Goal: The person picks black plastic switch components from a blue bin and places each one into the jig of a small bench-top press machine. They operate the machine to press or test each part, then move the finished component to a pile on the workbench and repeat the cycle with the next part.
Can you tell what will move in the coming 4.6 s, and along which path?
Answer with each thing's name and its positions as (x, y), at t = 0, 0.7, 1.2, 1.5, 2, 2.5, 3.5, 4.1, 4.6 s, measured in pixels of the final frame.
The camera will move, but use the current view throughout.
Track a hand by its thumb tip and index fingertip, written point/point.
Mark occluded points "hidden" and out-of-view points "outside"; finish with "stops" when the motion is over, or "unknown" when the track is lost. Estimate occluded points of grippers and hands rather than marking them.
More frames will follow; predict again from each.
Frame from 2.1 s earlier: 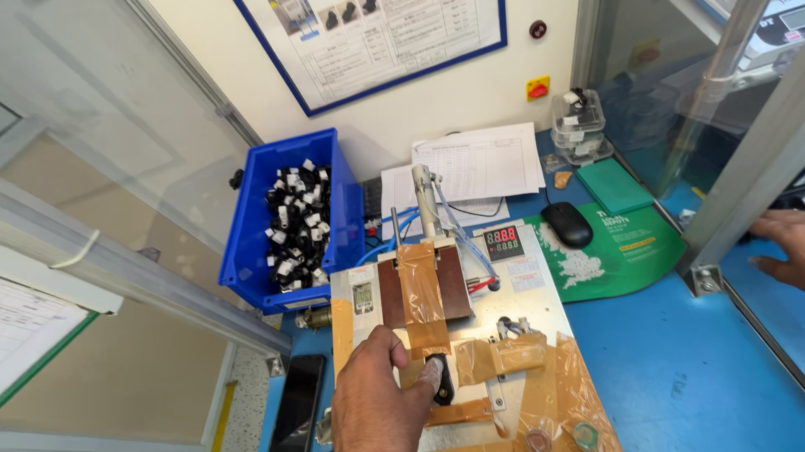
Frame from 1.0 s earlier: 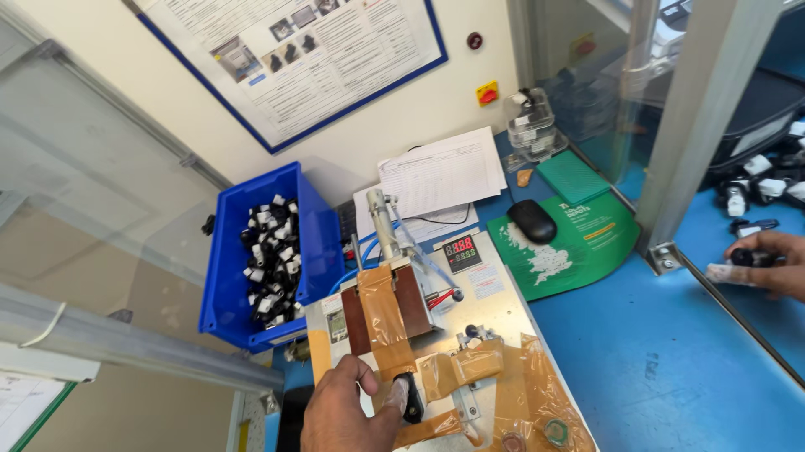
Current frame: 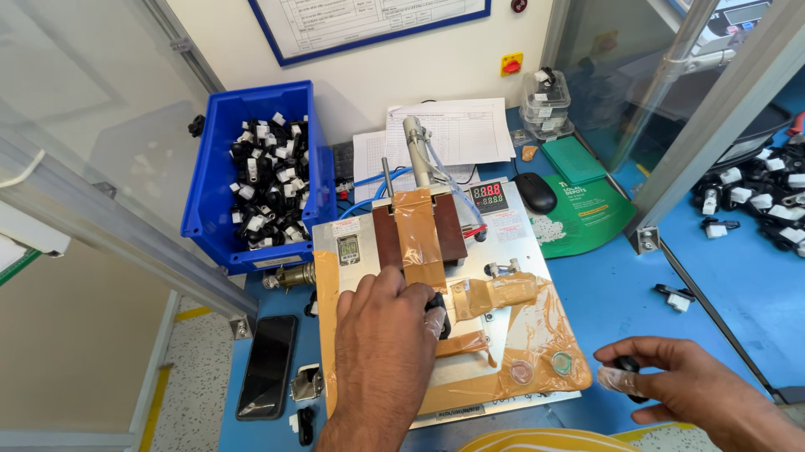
black plastic switch component: (439, 316) (439, 316) (447, 325) (385, 319) (283, 309) hidden hidden hidden hidden
black plastic switch component: (628, 375) (630, 344) (564, 363) (506, 347) (439, 314) stops
left hand: (440, 317)/(429, 297) (438, 324)/(431, 299) (440, 327)/(434, 287) (427, 285)/(418, 259) (286, 283)/(275, 283) (227, 183)/(218, 176) (441, 298)/(411, 285) (435, 306)/(400, 297) (434, 309)/(395, 290)
right hand: (604, 374)/(605, 371) (595, 360)/(615, 336) (573, 363)/(584, 342) (521, 347)/(537, 333) (447, 311)/(464, 297) (575, 350)/(607, 333) (582, 364)/(604, 381) (575, 368)/(599, 372) (646, 326)/(679, 327)

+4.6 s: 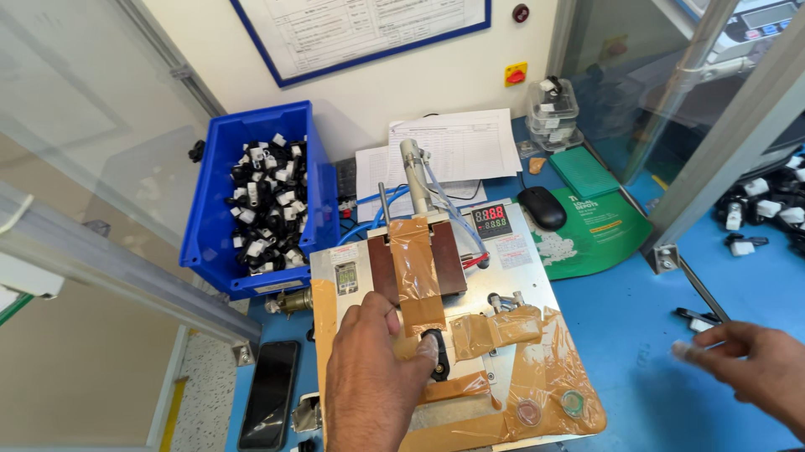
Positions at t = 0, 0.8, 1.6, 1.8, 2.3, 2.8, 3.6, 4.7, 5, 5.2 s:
black plastic switch component: (696, 320) (657, 348) (623, 390) (622, 390) (643, 418) (537, 426) (425, 358) (430, 352) (436, 358) (436, 358)
left hand: (434, 344)/(392, 324) (428, 348)/(396, 320) (443, 354)/(432, 334) (443, 352)/(433, 334) (446, 355)/(435, 336) (446, 350)/(435, 332) (239, 192)/(216, 187) (443, 341)/(430, 327) (441, 343)/(421, 330) (438, 344)/(409, 334)
right hand: (667, 349)/(704, 350) (654, 334)/(658, 339) (590, 390)/(620, 388) (585, 399)/(620, 389) (632, 402)/(646, 388) (551, 409)/(570, 393) (436, 344)/(458, 332) (601, 401)/(631, 410) (589, 404)/(619, 408) (581, 402)/(614, 403)

